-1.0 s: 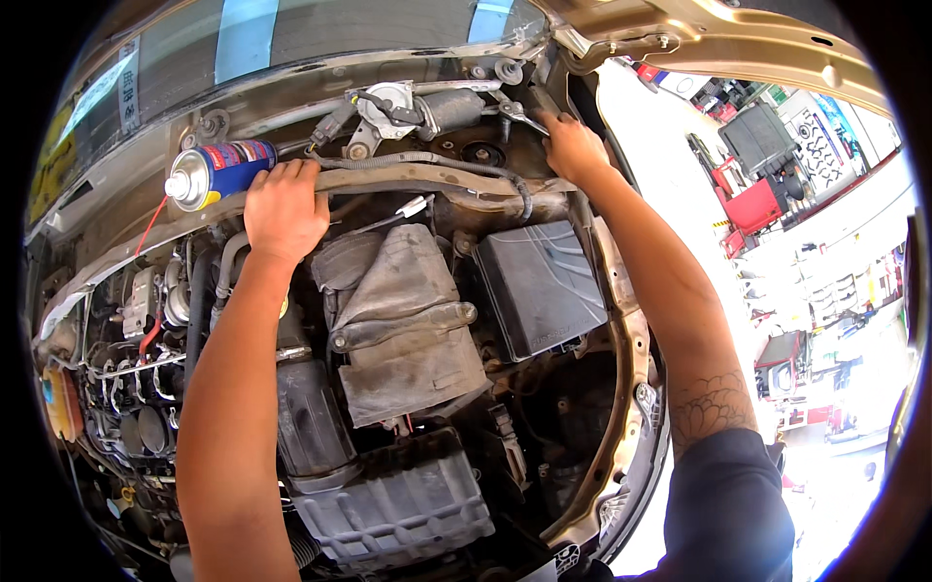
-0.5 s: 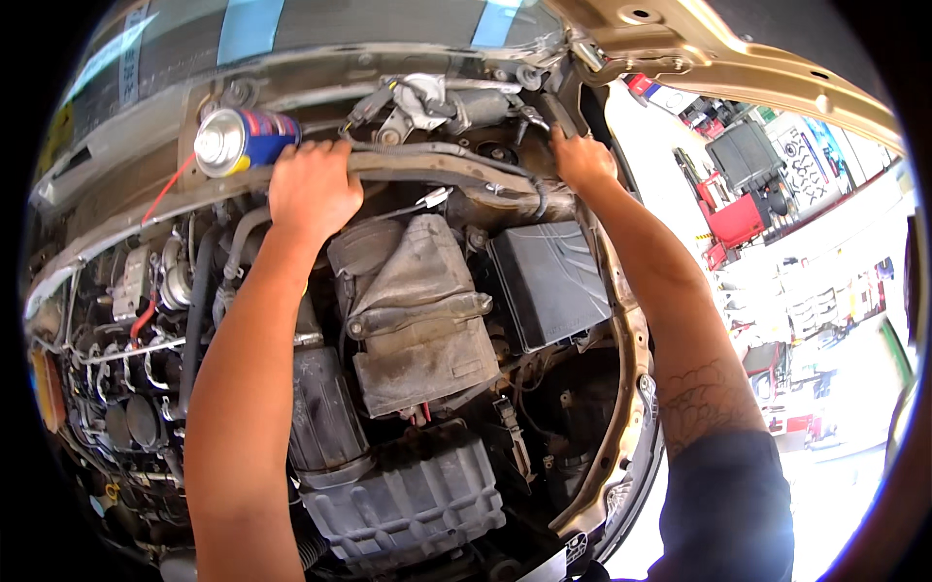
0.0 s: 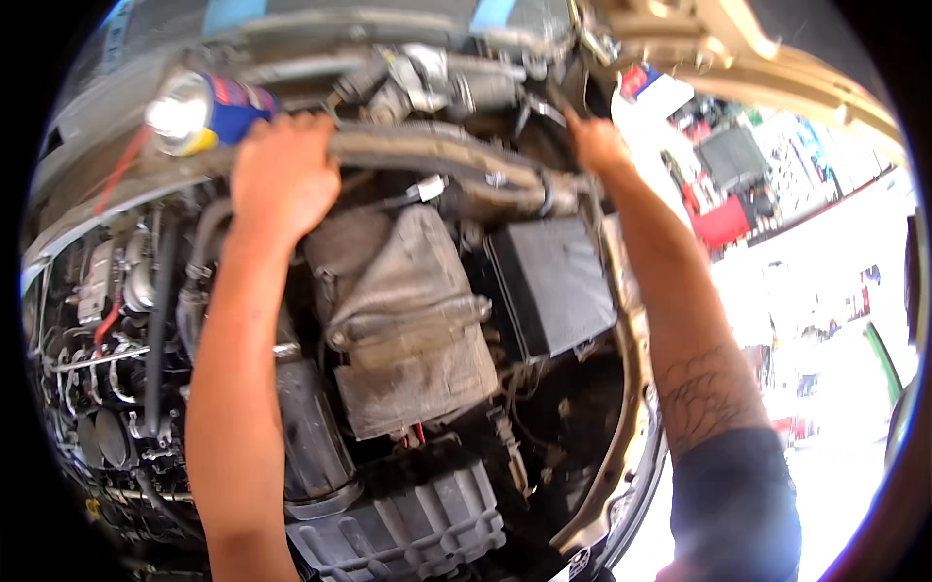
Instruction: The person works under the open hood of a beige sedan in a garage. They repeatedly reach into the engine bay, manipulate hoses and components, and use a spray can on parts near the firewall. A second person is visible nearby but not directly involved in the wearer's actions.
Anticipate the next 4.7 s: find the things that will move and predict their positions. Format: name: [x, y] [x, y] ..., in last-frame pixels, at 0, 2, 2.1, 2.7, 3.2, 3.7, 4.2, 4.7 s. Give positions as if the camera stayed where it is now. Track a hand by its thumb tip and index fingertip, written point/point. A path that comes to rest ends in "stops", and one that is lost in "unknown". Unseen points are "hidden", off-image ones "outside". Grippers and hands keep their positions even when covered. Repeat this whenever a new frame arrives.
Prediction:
metal ratchet wrench with socket extension: [552, 113] [534, 125] [533, 128] [531, 117] [529, 118] [525, 124] [556, 109] [540, 120]
left hand: [323, 156]/[315, 134] [327, 166]/[327, 147] [328, 170]/[328, 150] [309, 163]/[306, 147] [317, 168]/[317, 148] [321, 169]/[319, 149] [310, 178]/[309, 162] [329, 176]/[323, 156]
right hand: [574, 132]/[569, 118] [539, 144]/[553, 141] [545, 148]/[556, 145] [558, 135]/[568, 122] [548, 139]/[553, 125] [531, 137]/[549, 141] [555, 132]/[564, 116] [565, 152]/[561, 133]

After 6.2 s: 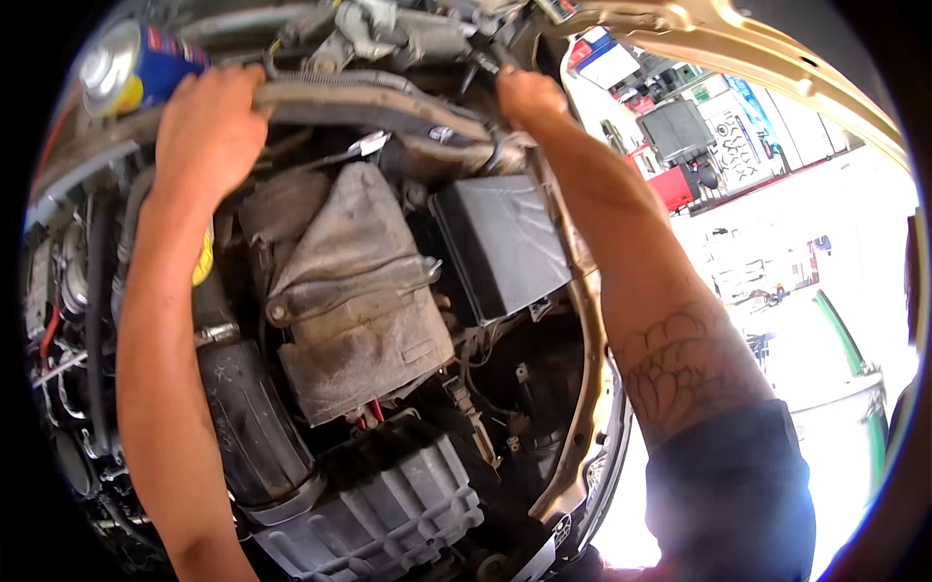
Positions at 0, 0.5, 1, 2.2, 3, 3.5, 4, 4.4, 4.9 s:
metal ratchet wrench with socket extension: [488, 65] [510, 76] [538, 85] [495, 81] [515, 65] [533, 69] [511, 72] [507, 77] [519, 69]
left hand: [275, 107]/[270, 76] [289, 93]/[283, 71] [283, 109]/[278, 88] [269, 103]/[278, 74] [273, 110]/[286, 69] [262, 98]/[281, 65] [239, 118]/[274, 68] [257, 97]/[285, 61] [242, 102]/[272, 62]
right hand: [524, 94]/[530, 90] [524, 99]/[528, 92] [557, 90]/[562, 87] [521, 102]/[520, 99] [524, 87]/[527, 87] [549, 83]/[552, 73] [529, 88]/[531, 81] [529, 91]/[531, 85] [544, 88]/[543, 76]

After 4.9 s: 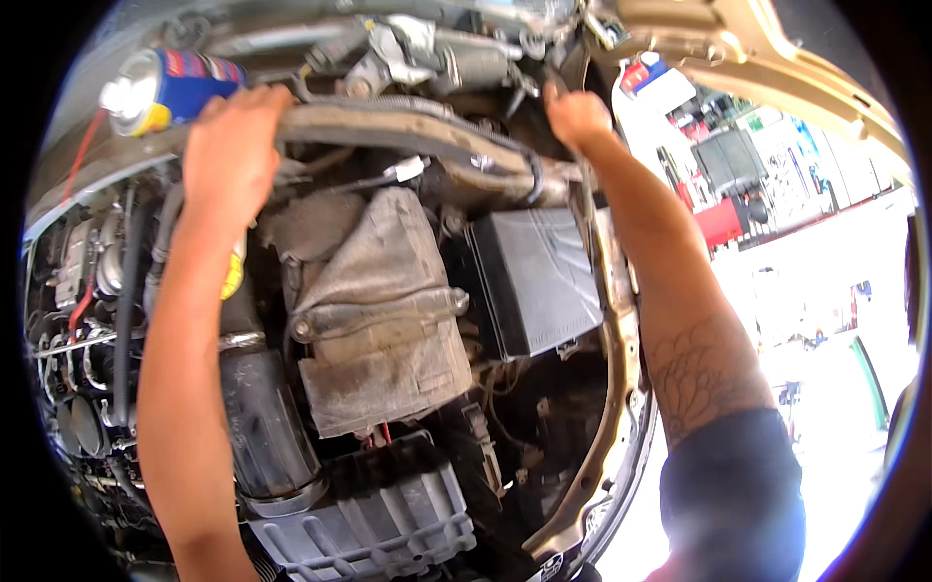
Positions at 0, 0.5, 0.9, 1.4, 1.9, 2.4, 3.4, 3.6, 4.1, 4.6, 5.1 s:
metal ratchet wrench with socket extension: [530, 89] [517, 74] [522, 98] [527, 87] [537, 96] [515, 84] [509, 81] [504, 84] [502, 78] [504, 77] [511, 73]
right hand: [555, 108]/[555, 95] [541, 93]/[547, 91] [537, 117]/[541, 108] [544, 107]/[552, 100] [543, 101]/[541, 86] [531, 100]/[535, 88] [534, 107]/[535, 101] [533, 95]/[532, 82] [524, 82]/[527, 74] [526, 85]/[528, 76] [525, 92]/[525, 74]

